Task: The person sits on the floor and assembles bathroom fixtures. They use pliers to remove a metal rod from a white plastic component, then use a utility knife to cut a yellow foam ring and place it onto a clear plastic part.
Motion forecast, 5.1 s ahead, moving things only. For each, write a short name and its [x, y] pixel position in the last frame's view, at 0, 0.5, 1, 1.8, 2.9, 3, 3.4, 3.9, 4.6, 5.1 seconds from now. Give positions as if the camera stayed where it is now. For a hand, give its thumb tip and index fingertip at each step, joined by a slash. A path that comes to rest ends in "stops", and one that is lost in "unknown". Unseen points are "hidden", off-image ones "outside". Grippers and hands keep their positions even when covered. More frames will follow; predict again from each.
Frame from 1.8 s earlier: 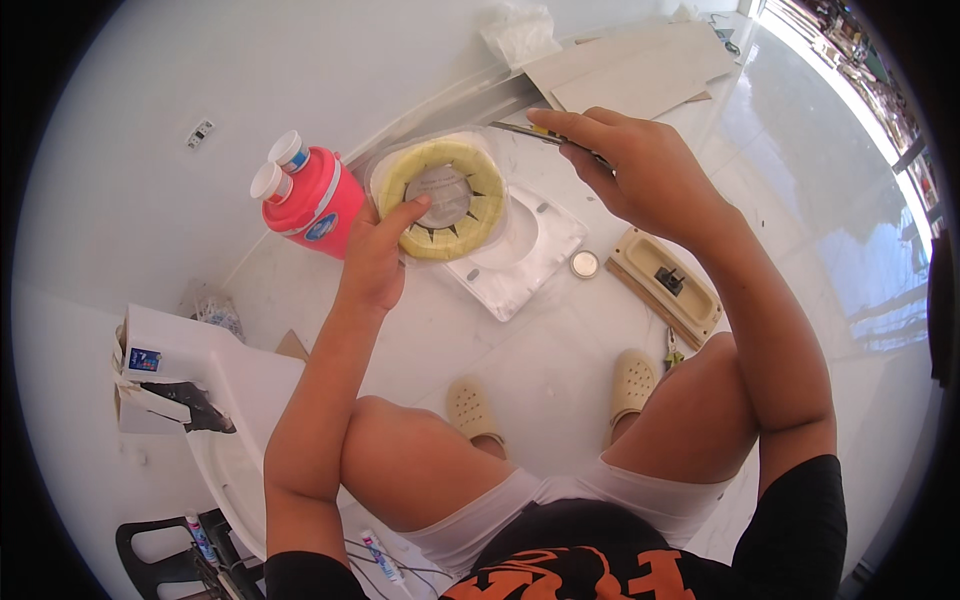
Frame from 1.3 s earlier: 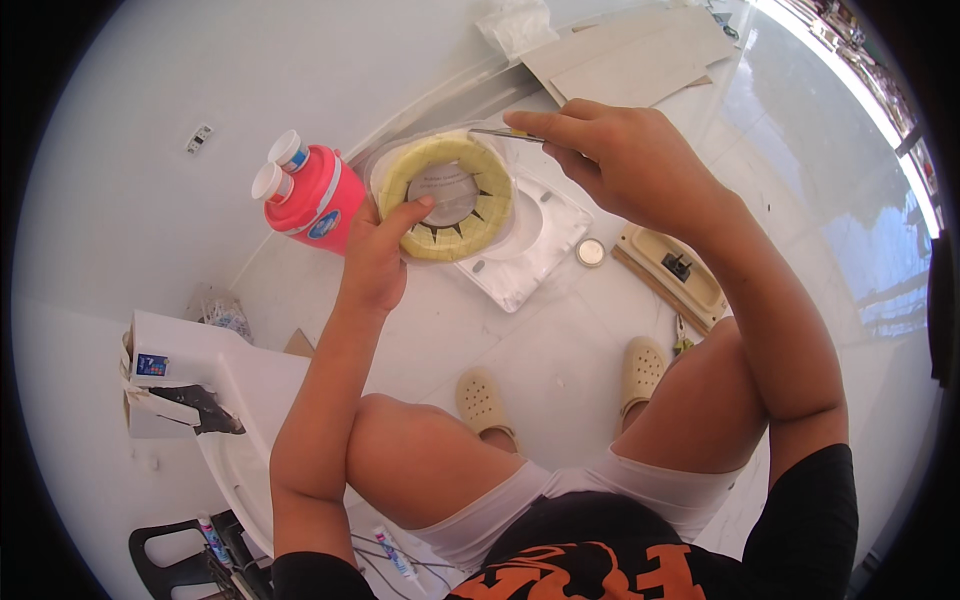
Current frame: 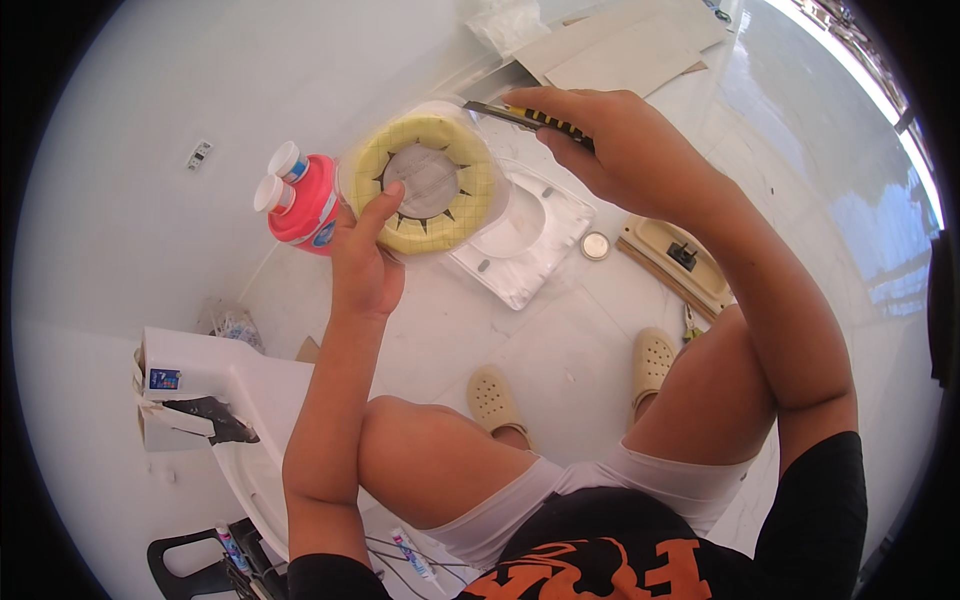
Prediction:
yellow and black utility knife: [546, 122] [542, 127] [540, 127] [546, 103] [529, 165] [527, 165] [514, 173] [522, 177] [525, 177] [520, 185]
black sealing ring wrapped in yellow paper: [423, 184] [429, 197] [427, 198] [478, 213] [469, 260] [469, 259] [477, 268] [480, 272] [487, 277] [481, 285]
clear plastic tray: [426, 180] [432, 191] [432, 192] [486, 205] [475, 249] [475, 249] [482, 258] [487, 263] [493, 266] [487, 273]
left hand: [392, 190]/[387, 155] [385, 184]/[395, 154] [389, 186]/[394, 150] [380, 189]/[425, 162] [489, 246]/[467, 208] [491, 247]/[465, 207] [494, 251]/[467, 205] [499, 256]/[473, 210] [499, 251]/[475, 215] [448, 210]/[463, 223]
right hand: [553, 133]/[517, 107] [554, 135]/[517, 105] [549, 135]/[513, 102] [507, 145]/[528, 122] [545, 170]/[511, 151] [543, 171]/[509, 153] [538, 184]/[506, 164] [544, 183]/[521, 165] [545, 181]/[525, 165] [549, 189]/[515, 171]

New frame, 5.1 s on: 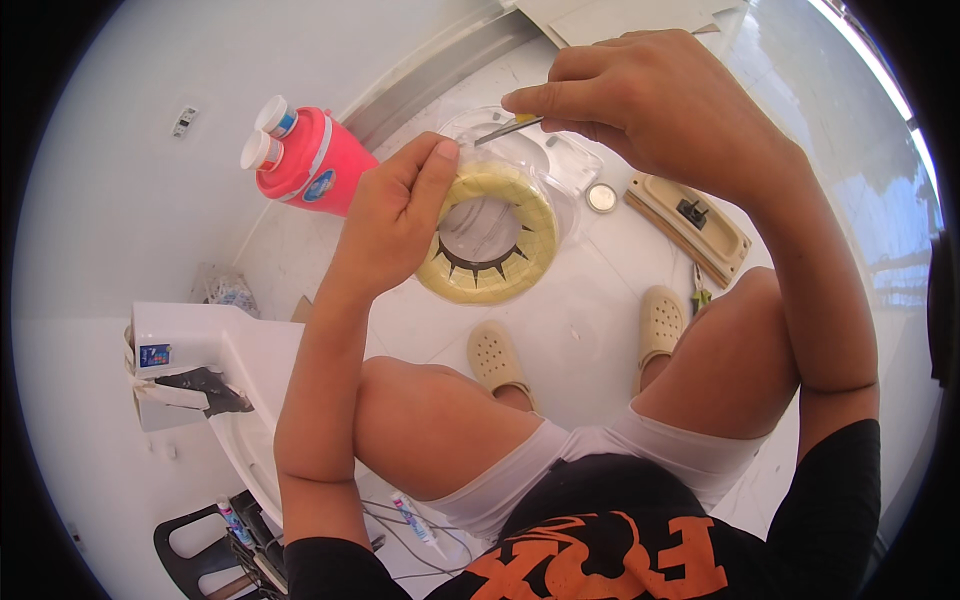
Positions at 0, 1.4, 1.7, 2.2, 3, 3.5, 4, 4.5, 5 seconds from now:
yellow and black utility knife: [531, 118] [555, 110] [552, 113] [553, 116] [547, 101] [553, 104] [555, 109] [560, 114] [599, 40]
black sealing ring wrapped in yellow paper: [485, 231] [489, 223] [491, 224] [469, 213] [463, 201] [451, 198] [443, 198] [440, 198] [413, 156]
clear plastic tray: [492, 217] [498, 211] [501, 212] [479, 205] [473, 194] [461, 192] [449, 191] [447, 192] [424, 151]
left hand: [448, 147]/[465, 164] [438, 133]/[454, 153] [436, 132]/[454, 150] [392, 123]/[420, 146] [382, 122]/[411, 141] [362, 117]/[395, 134] [352, 122]/[384, 138] [354, 123]/[386, 140] [314, 129]/[344, 114]
right hand: [565, 125]/[525, 103] [576, 112]/[561, 96] [576, 114]/[557, 102] [582, 114]/[561, 102] [574, 100]/[552, 88] [588, 102]/[562, 84] [587, 108]/[566, 92] [586, 112]/[586, 105] [558, 64]/[580, 58]

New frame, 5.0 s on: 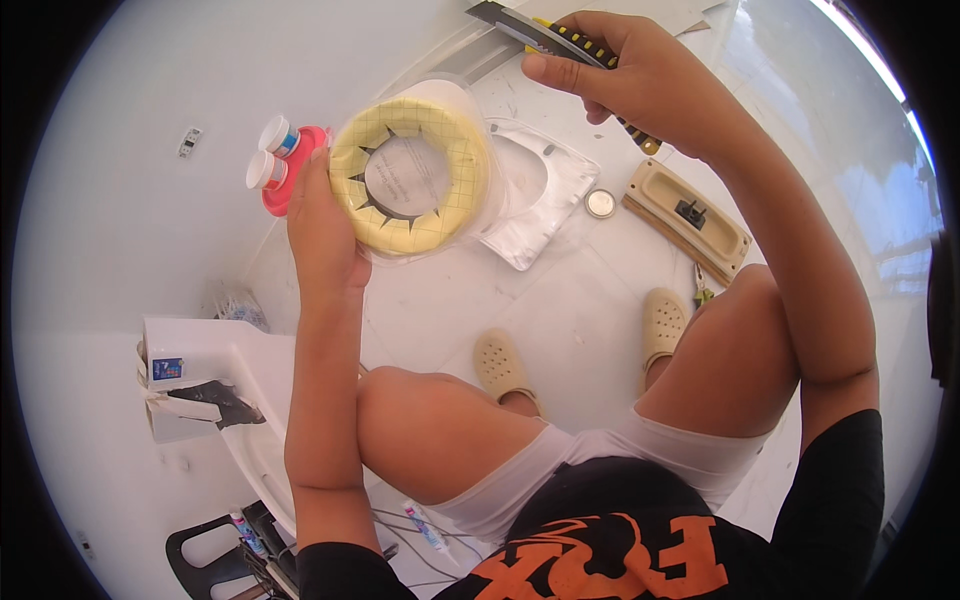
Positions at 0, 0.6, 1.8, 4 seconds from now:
yellow and black utility knife: [576, 51] [519, 106] [507, 122] [595, 250]
black sealing ring wrapped in yellow paper: [408, 174] [397, 155] [376, 151] [410, 158]
clear plastic tray: [418, 168] [409, 153] [389, 147] [421, 165]
left hand: [313, 152]/[341, 136] [320, 154]/[343, 135] [277, 154]/[318, 128] [339, 139]/[363, 132]
right hand: [536, 78]/[560, 70] [501, 171]/[513, 139] [536, 142]/[523, 95] [618, 246]/[627, 243]

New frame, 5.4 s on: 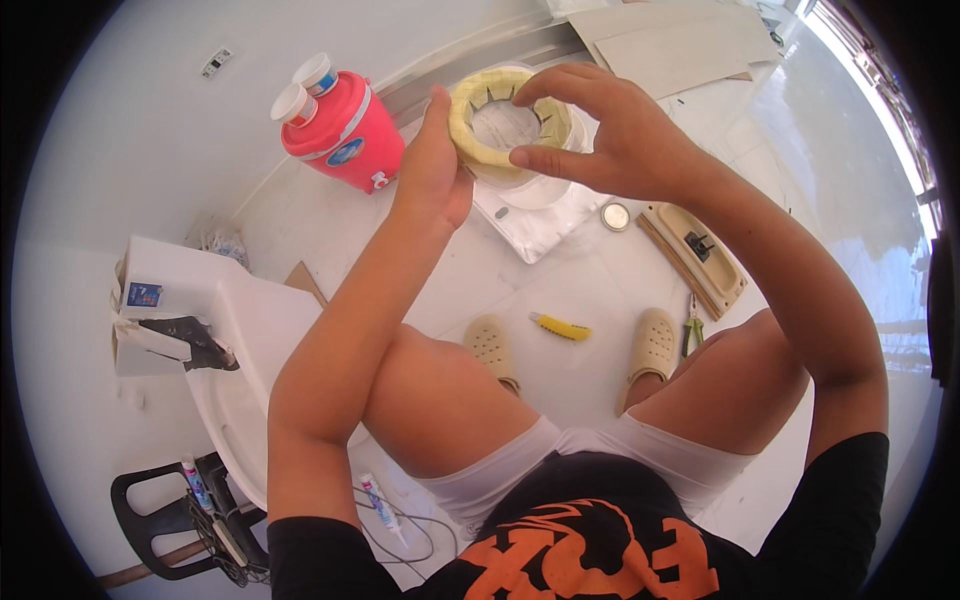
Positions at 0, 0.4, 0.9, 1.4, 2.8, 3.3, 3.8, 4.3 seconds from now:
black sealing ring wrapped in yellow paper: [510, 120] [532, 130] [540, 122] [563, 134] [573, 156] [598, 150] [578, 164] [575, 152]
clear plastic tray: [510, 138] [518, 147] [530, 151] [548, 158] [563, 171] [582, 159] [564, 176] [551, 165]
left hand: [436, 87]/[473, 90] [453, 92]/[513, 103] [471, 98]/[522, 103] [489, 107]/[533, 110] [523, 125]/[557, 133] [536, 119]/[575, 125] [518, 116]/[554, 132] [508, 108]/[541, 122]
right hand: [534, 146]/[536, 100] [529, 164]/[531, 142] [557, 107]/[547, 105] [583, 73]/[580, 67] [561, 127]/[568, 109] [600, 85]/[588, 80] [562, 123]/[571, 118] [577, 112]/[588, 125]

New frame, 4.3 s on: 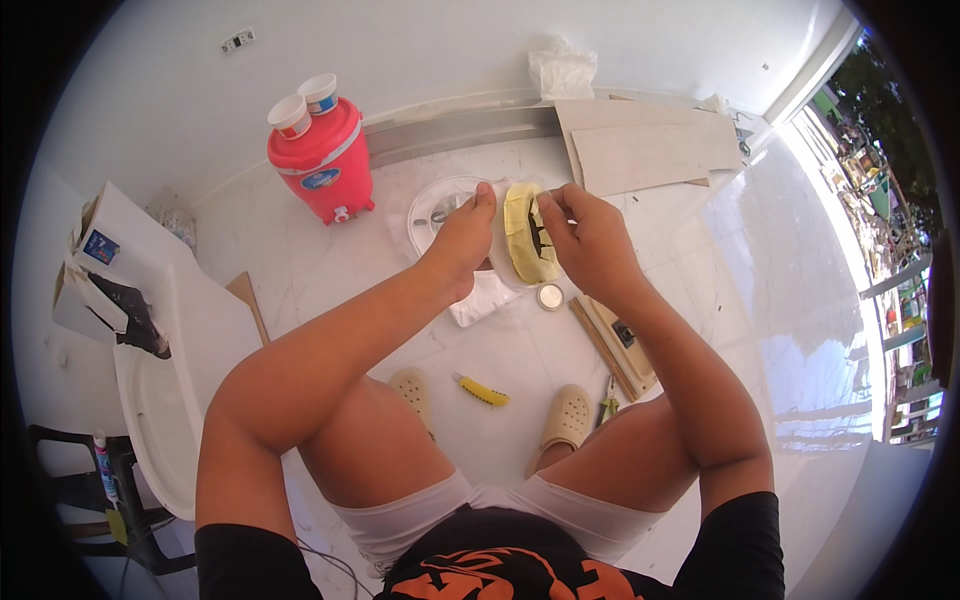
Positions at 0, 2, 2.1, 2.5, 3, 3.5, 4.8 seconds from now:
black sealing ring wrapped in yellow paper: [531, 234] [539, 202] [538, 199] [566, 139] hidden hidden hidden
clear plastic tray: [506, 240] [519, 226] [517, 226] [516, 226] [491, 326] [551, 352] [551, 352]
thin translucent sheet: hidden hidden hidden [493, 342] [493, 342] [493, 342] [540, 341]
left hand: [484, 182]/[507, 199] [459, 174]/[488, 181] [451, 174]/[474, 180] [444, 178]/[467, 185] [480, 271]/[472, 294] [478, 349]/[462, 351] [520, 330]/[516, 331]
right hand: [543, 200]/[548, 212] [535, 196]/[544, 160] [546, 180]/[555, 151] [657, 109]/[636, 108] unknown

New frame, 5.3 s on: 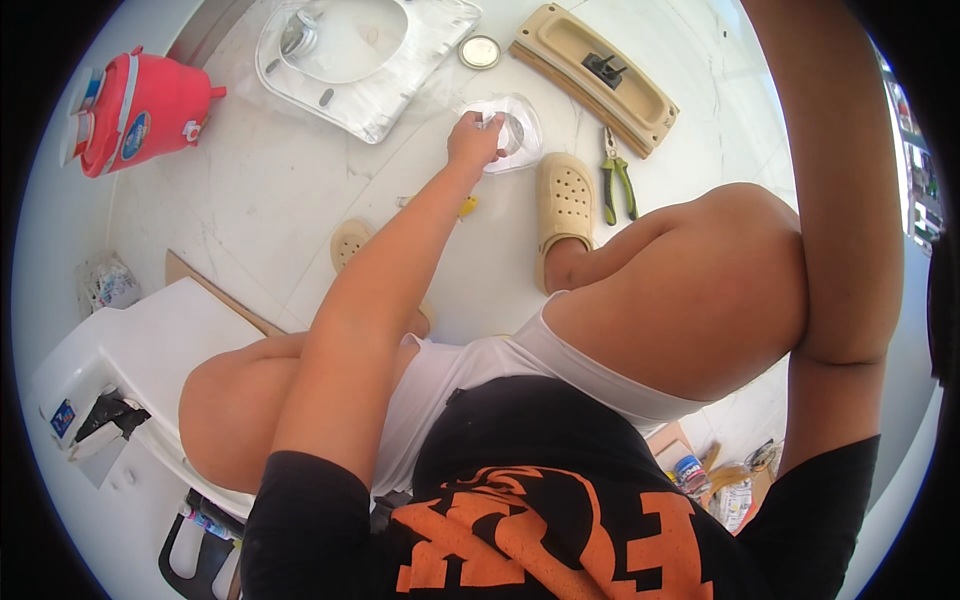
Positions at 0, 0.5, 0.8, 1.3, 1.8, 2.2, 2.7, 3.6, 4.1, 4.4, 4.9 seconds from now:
yellow paper strip: hidden hidden outside outside outside [207, 27] outside [241, 71] [422, 96] [466, 109] [482, 106]
left hand: [494, 115]/[486, 118] [446, 104]/[447, 99] outside outside outside [160, 32]/[169, 32] [285, 7]/outside [246, 55]/[277, 8] [424, 117]/[426, 108] [472, 122]/[471, 111] [481, 111]/[485, 103]
right hand: [593, 392]/[514, 324] [634, 327]/[494, 134] unknown

